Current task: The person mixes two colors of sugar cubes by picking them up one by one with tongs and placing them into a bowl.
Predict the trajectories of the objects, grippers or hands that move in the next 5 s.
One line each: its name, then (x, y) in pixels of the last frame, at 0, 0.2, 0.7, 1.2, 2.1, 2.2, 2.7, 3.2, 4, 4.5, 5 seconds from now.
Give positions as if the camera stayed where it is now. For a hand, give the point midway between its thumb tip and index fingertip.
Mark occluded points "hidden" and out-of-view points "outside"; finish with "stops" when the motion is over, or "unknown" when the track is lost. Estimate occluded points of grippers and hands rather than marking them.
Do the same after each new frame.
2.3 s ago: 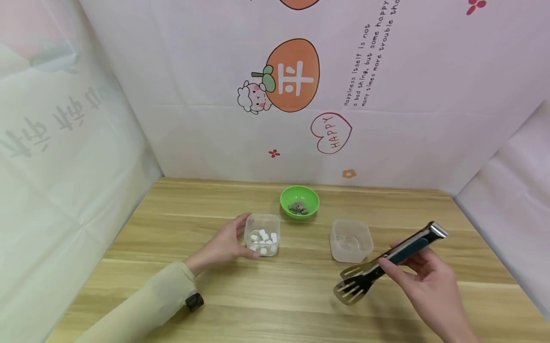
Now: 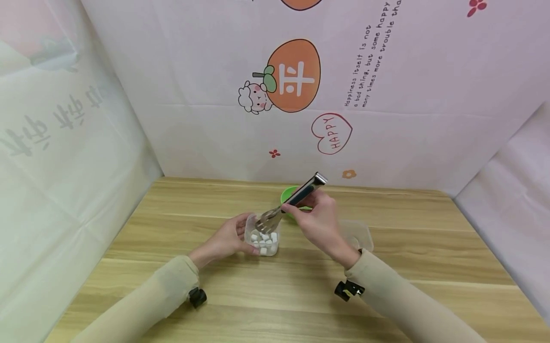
metal tongs with dark grip: (290, 203) (284, 206) (277, 209) (278, 206) (269, 212) (270, 212) (273, 208) (275, 207) (294, 197) (318, 183) (334, 174)
white sugar cube: (254, 237) (254, 237) (254, 237) (254, 237) hidden hidden hidden hidden (263, 224) (280, 207) (301, 200)
right hand: (292, 203) (285, 205) (279, 208) (279, 205) (272, 213) (272, 212) (274, 209) (276, 207) (297, 195) (322, 180) (337, 169)

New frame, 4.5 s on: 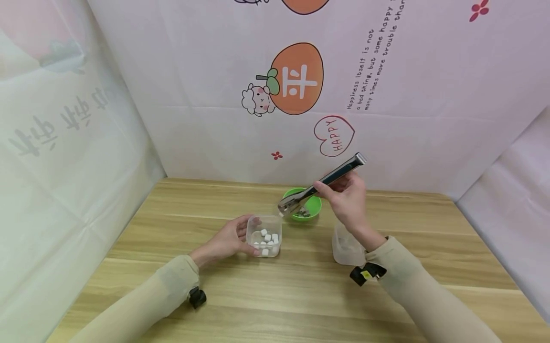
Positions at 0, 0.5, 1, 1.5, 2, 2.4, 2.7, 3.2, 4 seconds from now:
metal tongs with dark grip: (321, 185) (336, 176) (337, 174) (322, 175) (287, 201) (278, 208) stops
white sugar cube: (283, 209) (303, 202) (307, 207) stops
right hand: (324, 181) (339, 171) (339, 170) (323, 172) (288, 201) (279, 209) stops

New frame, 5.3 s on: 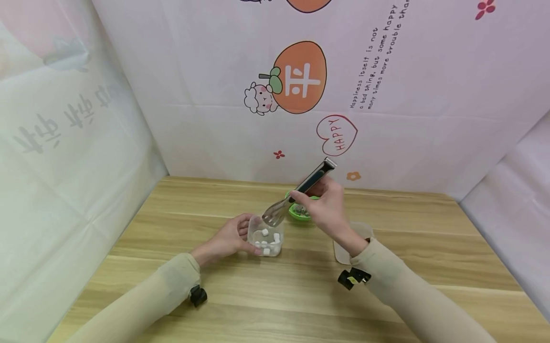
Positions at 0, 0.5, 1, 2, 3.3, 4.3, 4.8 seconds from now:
metal tongs with dark grip: (299, 192) (327, 179) (334, 175) (322, 178) (274, 211) (282, 203) (301, 190)
white sugar cube: (268, 222) (293, 205) (307, 203) (313, 208) stops
white sugar cube: (265, 232) (265, 232) (265, 232) (265, 232) hidden (266, 229) (272, 219)
right hand: (301, 190) (327, 174) (336, 170) (322, 176) (275, 212) (283, 203) (303, 188)

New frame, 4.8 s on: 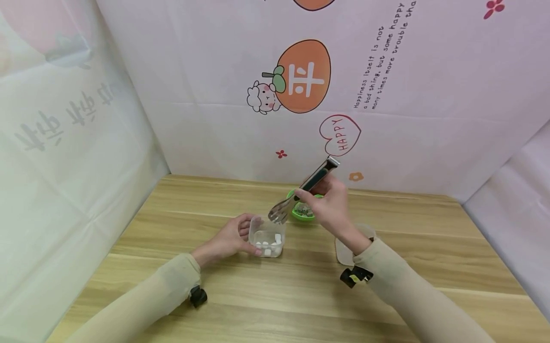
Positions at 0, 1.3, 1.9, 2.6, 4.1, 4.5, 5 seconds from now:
metal tongs with dark grip: (303, 191) (338, 179) (329, 180) (294, 196) (276, 205) stops
white sugar cube: (274, 219) (311, 207) stops
right hand: (305, 189) (340, 176) (331, 175) (296, 195) (277, 199) stops

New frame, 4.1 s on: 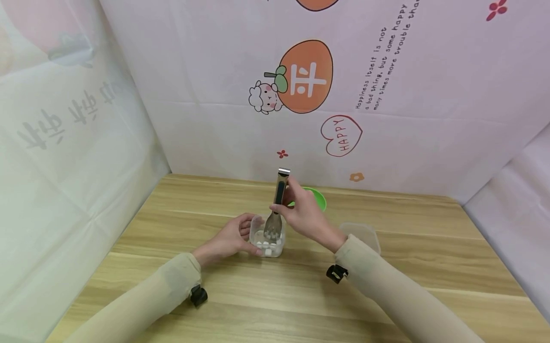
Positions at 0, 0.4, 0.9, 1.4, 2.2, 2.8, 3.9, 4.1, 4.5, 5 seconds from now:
metal tongs with dark grip: (278, 205) (277, 205) (278, 207) (281, 205) (288, 196) (316, 177) (330, 167) (323, 171) (306, 180) (280, 203)
white sugar cube: hidden hidden hidden (272, 232) (271, 227) (287, 209) (304, 205) (304, 205) (304, 205) hidden
right hand: (279, 199) (278, 199) (279, 201) (283, 200) (290, 187) (319, 167) (334, 159) (327, 162) (307, 174) (281, 198)

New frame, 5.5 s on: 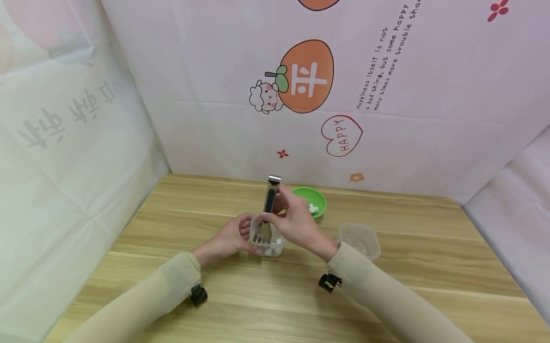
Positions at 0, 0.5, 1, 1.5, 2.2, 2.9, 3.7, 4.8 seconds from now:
metal tongs with dark grip: (268, 211) (268, 210) (267, 208) (275, 203) (277, 204) (296, 188) (330, 169) (296, 185)
white sugar cube: (260, 242) (261, 241) (262, 240) (267, 233) (268, 233) (275, 221) (308, 201) hidden
right hand: (268, 207) (268, 206) (268, 202) (276, 197) (279, 200) (298, 180) (333, 160) (297, 179)

